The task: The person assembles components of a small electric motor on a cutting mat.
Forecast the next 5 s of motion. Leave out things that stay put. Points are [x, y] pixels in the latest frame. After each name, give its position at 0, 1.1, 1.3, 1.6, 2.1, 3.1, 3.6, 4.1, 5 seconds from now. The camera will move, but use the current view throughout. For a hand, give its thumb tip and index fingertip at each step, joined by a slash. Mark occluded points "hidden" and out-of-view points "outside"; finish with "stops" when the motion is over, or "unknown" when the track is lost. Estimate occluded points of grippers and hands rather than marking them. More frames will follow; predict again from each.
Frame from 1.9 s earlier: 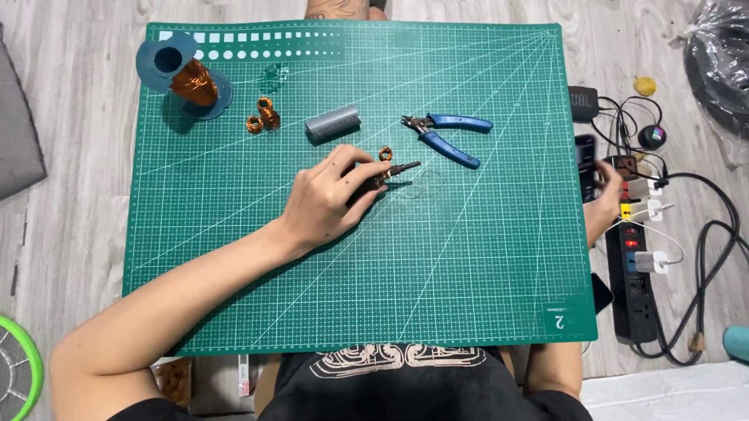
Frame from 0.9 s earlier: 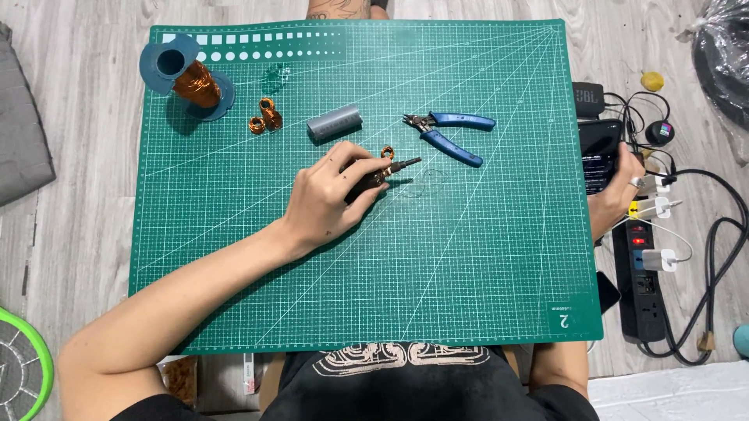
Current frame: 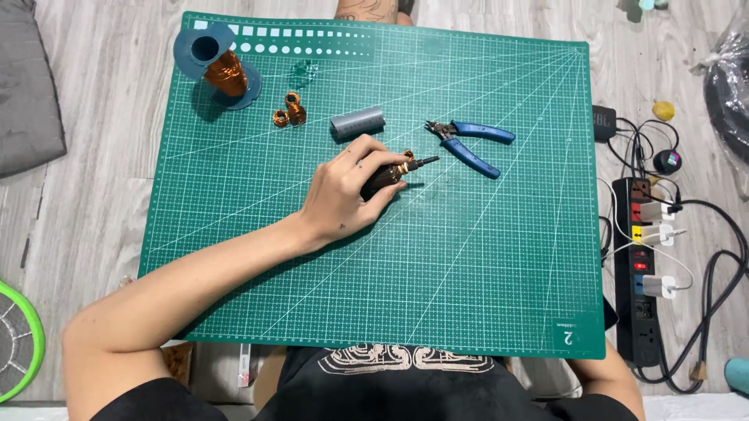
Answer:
dark-handled screwdriver with copper-colored ends: [387, 175] [367, 157] [365, 162] [367, 164] [369, 171] [387, 192] [383, 194] [383, 194] [369, 181]
thin strand of copper wire: [426, 193] [394, 158] [393, 161] [392, 166] [394, 174] [402, 174] [403, 174] [410, 174] [395, 179]
left hand: [402, 186]/[402, 159] [389, 163]/[378, 143] [391, 167]/[383, 151] [389, 164]/[383, 156] [392, 174]/[384, 158] [401, 196]/[397, 176] [402, 193]/[401, 178] [402, 195]/[402, 181] [391, 186]/[387, 166]
right hand: [575, 233]/[577, 228] [405, 172]/[404, 159] [407, 174]/[401, 163] [409, 179]/[400, 168] [402, 192]/[402, 181] [408, 168]/[416, 158] [408, 163]/[418, 156] [424, 151]/[426, 142] [416, 184]/[406, 174]

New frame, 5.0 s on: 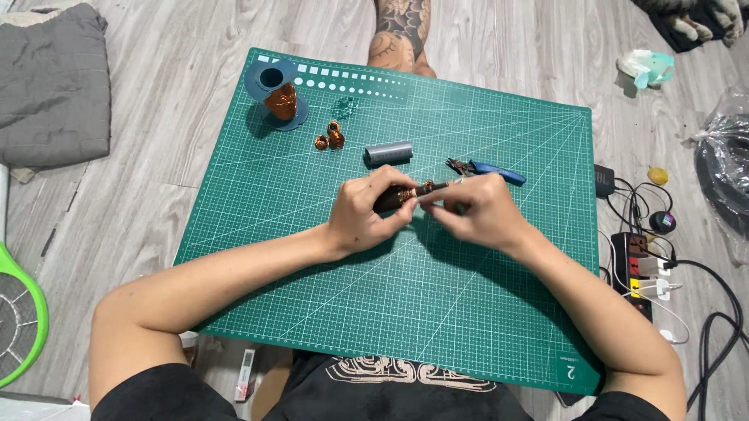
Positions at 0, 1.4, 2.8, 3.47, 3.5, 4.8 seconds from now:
left hand: [415, 204]/[414, 187] [414, 188]/[411, 177] [420, 211]/[419, 194] [416, 207]/[415, 189] [416, 206]/[414, 189] [411, 187]/[403, 175]
right hand: [434, 207]/[426, 197] [428, 206]/[429, 203] [433, 189]/[431, 188] [428, 203]/[427, 195] [428, 204]/[426, 195] [422, 205]/[417, 195]

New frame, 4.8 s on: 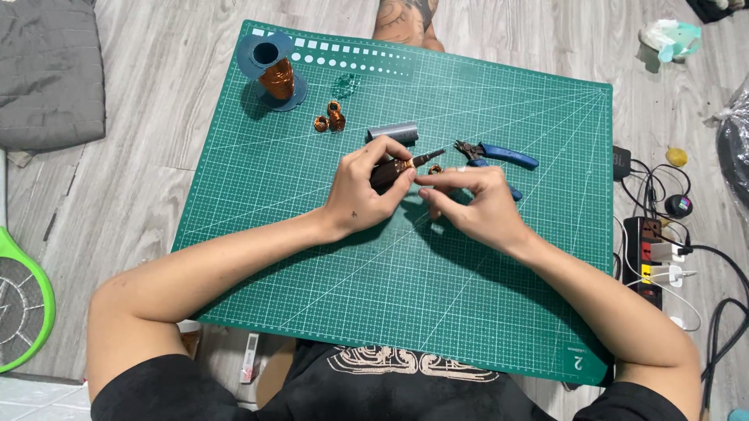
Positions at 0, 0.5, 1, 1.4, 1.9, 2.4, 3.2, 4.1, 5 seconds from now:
dark-handled screwdriver with copper-colored ends: [390, 172] [395, 158] [366, 146] [333, 118] [323, 108] [348, 127] [369, 158] [373, 131] [401, 182]
thin strand of copper wire: [414, 173] [395, 151] [376, 130] [367, 142] hidden hidden [374, 135] hidden [424, 182]
left hand: [414, 174]/[405, 160] [401, 150]/[407, 153] [362, 114]/[375, 120] [321, 84]/[338, 90] [304, 73]/[322, 78] [334, 90]/[351, 97] [360, 126]/[376, 130] [373, 134]/[376, 136] [425, 186]/[422, 174]
right hand: [425, 192]/[420, 182] [435, 188]/[424, 194] [414, 284]/[413, 283] [435, 249]/[429, 261] [407, 256]/[409, 278] [442, 200]/[424, 213] [404, 221]/[394, 216] [454, 195]/[442, 182] [435, 196]/[434, 192]

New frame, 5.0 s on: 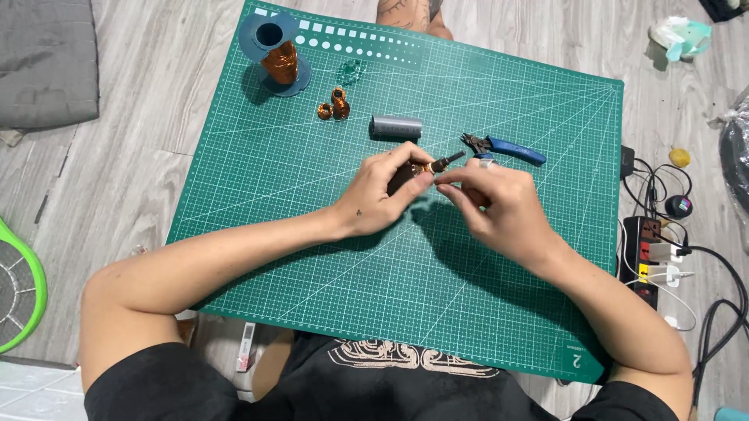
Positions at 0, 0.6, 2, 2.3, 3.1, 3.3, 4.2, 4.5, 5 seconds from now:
dark-handled screwdriver with copper-colored ends: [408, 174] [408, 189] [404, 186] [409, 187] [416, 195] [417, 196] [416, 190] [419, 197] [410, 186]
thin strand of copper wire: [432, 174] [431, 190] [430, 182] [432, 181] [433, 187] [435, 186] [435, 183] [439, 186] [432, 178]
left hand: [433, 179]/[430, 167] [432, 190]/[432, 186] [432, 193]/[427, 177] [431, 191]/[425, 174] [428, 202]/[430, 180] [430, 205]/[429, 184] [430, 194]/[433, 168] [431, 202]/[432, 180] [433, 197]/[434, 172]
right hand: [442, 190]/[441, 186] [452, 196]/[439, 190] [447, 195]/[442, 186] [449, 195]/[447, 190] [446, 186]/[438, 183] [444, 185]/[440, 177] [446, 193]/[450, 188] [452, 179]/[447, 172] [448, 175]/[445, 165]

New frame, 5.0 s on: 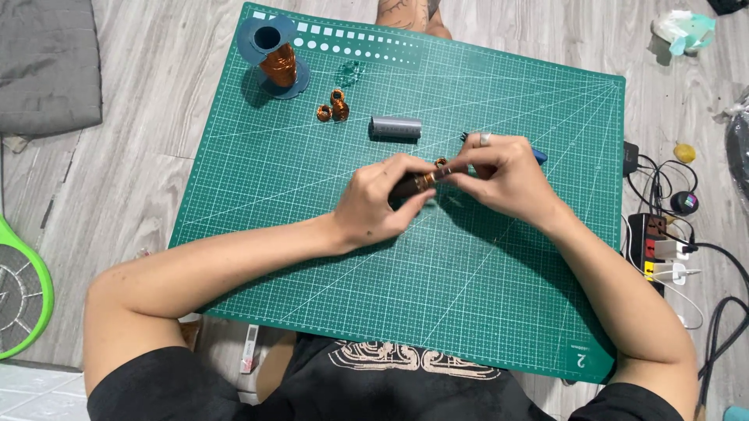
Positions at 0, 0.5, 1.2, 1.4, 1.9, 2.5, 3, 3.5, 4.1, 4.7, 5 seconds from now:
dark-handled screwdriver with copper-colored ends: [410, 187] [417, 191] [418, 200] [403, 174] [412, 190] [405, 179] [414, 192] [419, 204] [413, 190] [421, 204] [419, 200]
thin strand of copper wire: [432, 179] [436, 181] [442, 189] [430, 168] [436, 179] [428, 177] [432, 186] [438, 192] [432, 184] [439, 194] [437, 191]
left hand: [433, 198]/[433, 173] [427, 201]/[433, 175] [425, 210]/[442, 182] [429, 188]/[430, 157] [425, 196]/[433, 173] [426, 192]/[428, 166] [426, 202]/[431, 179] [424, 214]/[438, 184] [423, 198]/[427, 174] [424, 214]/[436, 188] [425, 210]/[433, 189]
right hand: [448, 176]/[444, 166] [448, 184]/[445, 176] [452, 170]/[448, 168] [448, 174]/[445, 168] [452, 166]/[453, 162] [446, 186]/[442, 178] [444, 198]/[443, 187] [447, 174]/[448, 165] [442, 198]/[440, 188] [455, 168]/[457, 160] [450, 165]/[453, 155]

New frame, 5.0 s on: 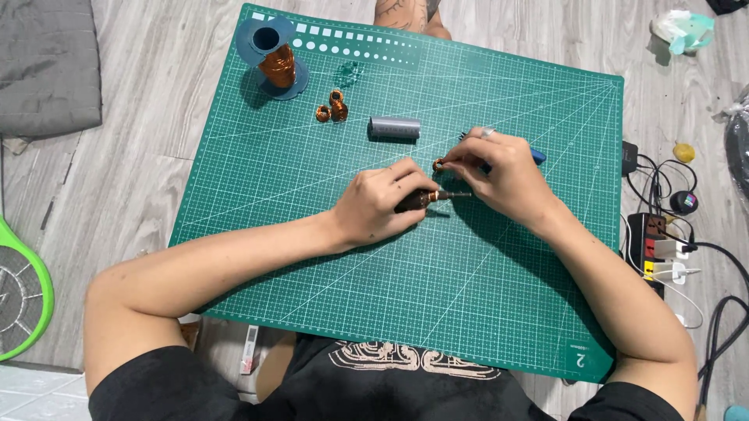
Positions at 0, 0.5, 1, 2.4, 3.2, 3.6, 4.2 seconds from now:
dark-handled screwdriver with copper-colored ends: [418, 200] [410, 186] [429, 202] [413, 196] [405, 180] [406, 182] [415, 196]
thin strand of copper wire: [437, 191] [429, 182] [441, 188] [433, 188] [422, 176] [429, 177] [432, 186]
left hand: [424, 209]/[432, 188] [421, 192]/[424, 168] [425, 212]/[435, 191] [425, 203]/[428, 181] [426, 184]/[417, 167] [426, 184]/[417, 172] [430, 202]/[427, 182]
right hand: [449, 164]/[451, 154] [444, 210]/[445, 200] [452, 184]/[451, 175] [451, 182]/[448, 174] [447, 204]/[436, 198] [450, 191]/[442, 190] [447, 170]/[444, 157]

